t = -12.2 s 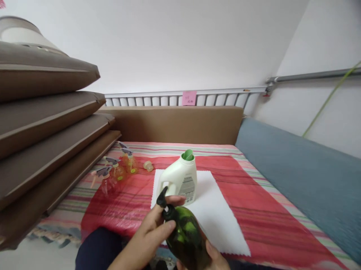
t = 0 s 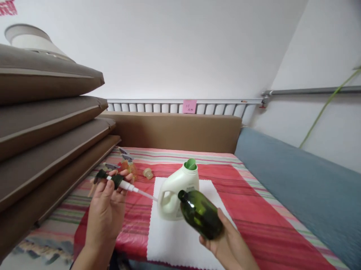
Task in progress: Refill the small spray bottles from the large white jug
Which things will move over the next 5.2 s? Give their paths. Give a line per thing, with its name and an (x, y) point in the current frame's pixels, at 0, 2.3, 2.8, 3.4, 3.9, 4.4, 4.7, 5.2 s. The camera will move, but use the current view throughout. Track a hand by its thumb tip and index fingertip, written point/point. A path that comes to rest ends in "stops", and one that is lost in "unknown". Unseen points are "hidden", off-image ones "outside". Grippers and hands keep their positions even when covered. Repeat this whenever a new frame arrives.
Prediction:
dark green bottle: (201, 214) (145, 185) (145, 184) (144, 187) stops
black pump head with tube: (116, 181) (140, 175) stops
left hand: (114, 176)/(116, 170) (149, 186)/(140, 177) (146, 188)/(136, 180) (136, 224)/(135, 220) (147, 194)/(150, 204) (154, 176)/(157, 203) (150, 176)/(154, 203) (144, 170)/(146, 192)

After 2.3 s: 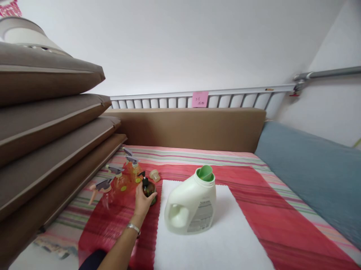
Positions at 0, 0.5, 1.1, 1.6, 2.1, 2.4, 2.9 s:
dark green bottle: (149, 193) (150, 193) (146, 201) stops
left hand: (154, 191)/(145, 181) (151, 195)/(141, 185) (139, 241)/(139, 232) (149, 215)/(154, 225) (158, 189)/(161, 223) (154, 189)/(159, 223) (147, 178)/(150, 204)

